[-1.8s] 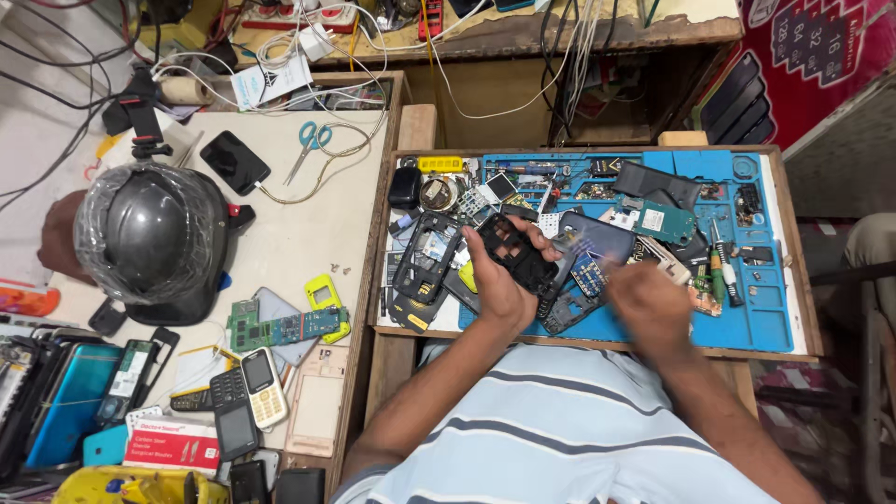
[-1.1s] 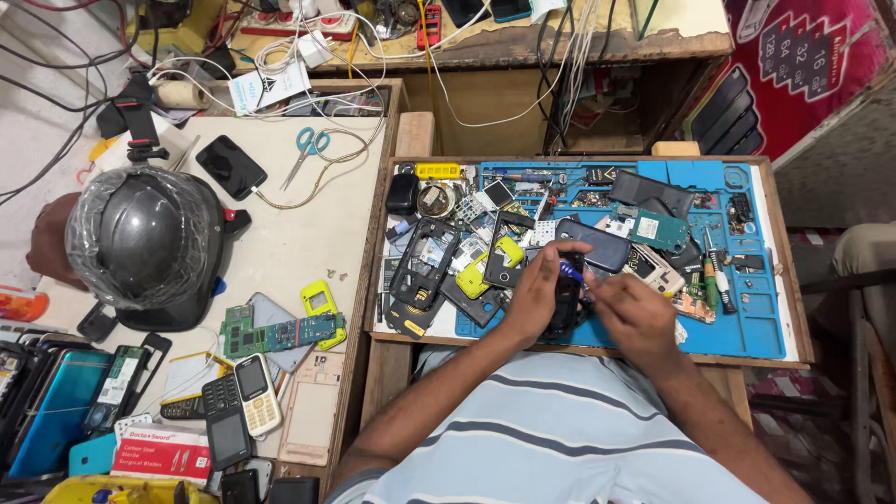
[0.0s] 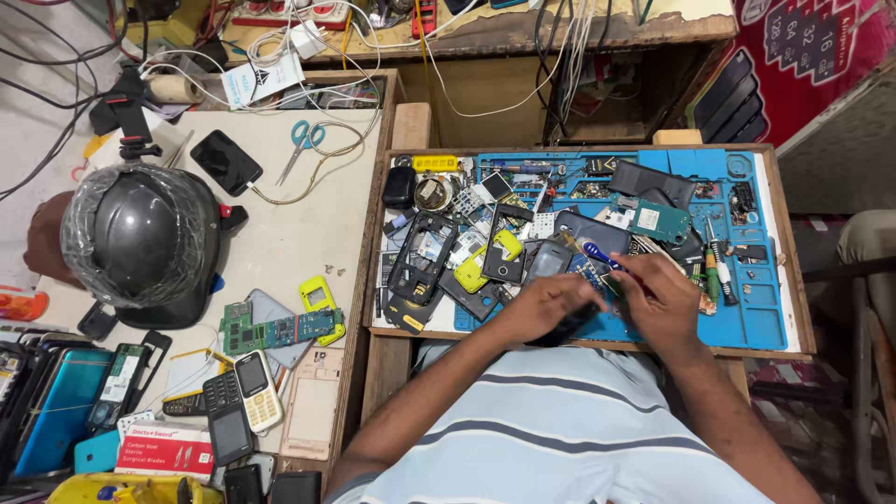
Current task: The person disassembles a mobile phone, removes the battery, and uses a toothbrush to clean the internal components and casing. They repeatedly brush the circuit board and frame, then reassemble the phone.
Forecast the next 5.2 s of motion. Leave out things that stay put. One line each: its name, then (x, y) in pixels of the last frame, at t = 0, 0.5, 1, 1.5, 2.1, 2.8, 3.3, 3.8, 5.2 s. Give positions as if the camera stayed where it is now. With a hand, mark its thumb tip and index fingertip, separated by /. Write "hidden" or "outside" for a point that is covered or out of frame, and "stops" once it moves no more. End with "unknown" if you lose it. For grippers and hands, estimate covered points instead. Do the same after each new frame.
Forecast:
black phone casing frame: (567, 316) (559, 302) (557, 303) (555, 296) (558, 300) (558, 304) (562, 301) (561, 300) (571, 302)
blue and pink toothbrush: (613, 265) (622, 266) (585, 288) (606, 273) (601, 279) (596, 284) (588, 290) (607, 281) (605, 290)
left hand: (587, 290)/(600, 310) (552, 265)/(589, 277) (538, 254)/(567, 261) (542, 254)/(567, 260) (546, 259)/(572, 262) (546, 264)/(568, 259) (552, 264)/(575, 265) (552, 266)/(573, 268) (576, 270)/(591, 280)
right hand: (614, 274)/(618, 254) (622, 275)/(621, 259) (594, 291)/(600, 283) (607, 283)/(611, 277) (601, 288)/(607, 277) (595, 291)/(601, 280) (587, 295)/(595, 283) (607, 286)/(611, 275) (606, 294)/(612, 284)

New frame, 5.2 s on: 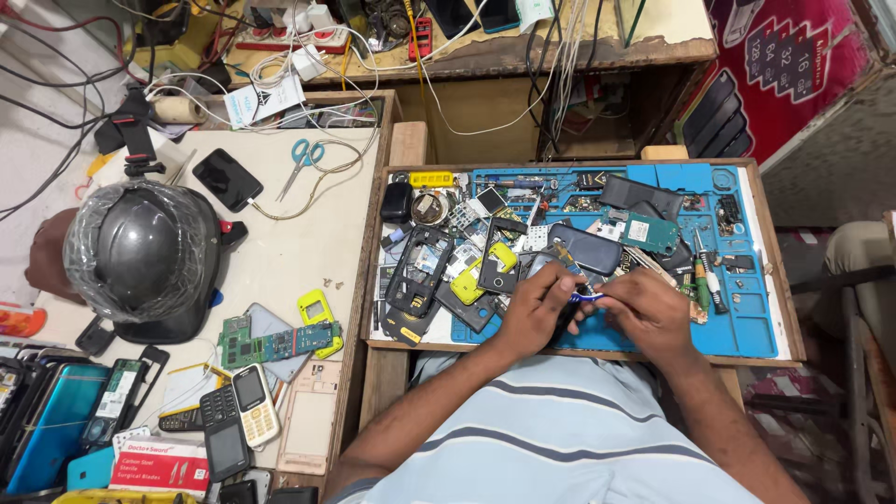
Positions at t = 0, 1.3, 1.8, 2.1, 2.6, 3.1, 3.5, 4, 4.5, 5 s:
right hand: (599, 302)/(604, 292) (594, 307)/(603, 294) (593, 307)/(600, 297) (598, 302)/(607, 291) (595, 303)/(603, 293) (601, 297)/(609, 285) (604, 293)/(613, 280) (592, 302)/(601, 289) (606, 293)/(617, 278) (606, 293)/(617, 278)

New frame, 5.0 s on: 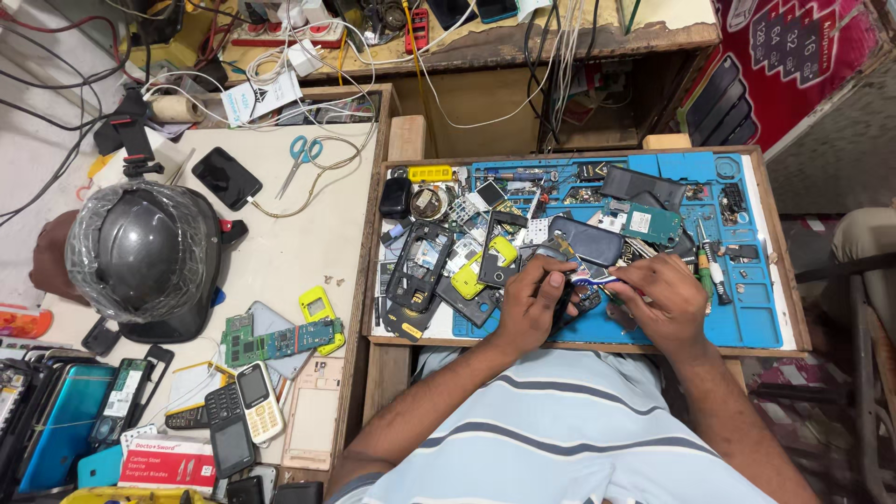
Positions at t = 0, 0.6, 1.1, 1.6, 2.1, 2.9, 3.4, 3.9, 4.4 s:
black phone casing frame: (561, 302) (561, 302) (560, 302) (561, 302) (560, 303) (562, 299) (545, 284) (544, 239) (558, 254)
blue and pink toothbrush: (605, 280) (600, 284) (600, 283) (601, 283) (602, 283) (598, 279) (632, 267) (590, 288) (612, 273)
left hand: (559, 273)/(573, 269) (565, 270)/(575, 272) (564, 270)/(574, 269) (565, 272)/(574, 270) (565, 271)/(574, 269) (549, 268)/(570, 266) (513, 244)/(548, 242) (488, 206)/(550, 209) (516, 209)/(546, 214)
right hand: (605, 287)/(616, 272) (597, 290)/(606, 275) (596, 290)/(605, 274) (597, 288)/(606, 274) (597, 289)/(607, 275) (596, 288)/(605, 278) (633, 264)/(643, 260) (597, 295)/(603, 294) (615, 275)/(623, 264)

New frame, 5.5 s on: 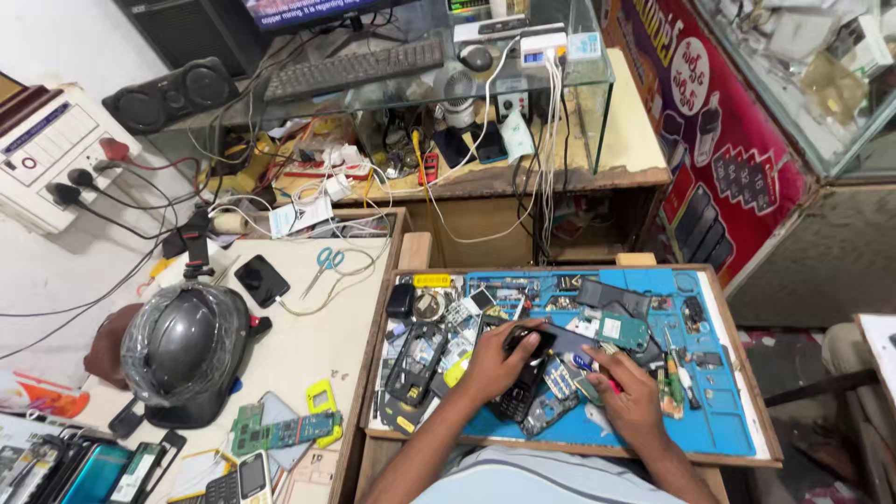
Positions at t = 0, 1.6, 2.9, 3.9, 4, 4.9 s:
black phone casing frame: (525, 357) (492, 415) (503, 395) (505, 327) (527, 323) (558, 283)
blue and pink toothbrush: (595, 370) (882, 233) (596, 354) (615, 338) (618, 329) (589, 334)
left hand: (535, 337)/(537, 324) (496, 431)/(500, 407) (501, 415)/(522, 374) (505, 311)/(517, 301) (528, 300)/(540, 301) (524, 284)/(566, 276)
right hand: (591, 375)/(590, 349) outside/(868, 274) (597, 360)/(591, 345) (607, 339)/(606, 305) (607, 342)/(610, 301) (600, 355)/(595, 327)

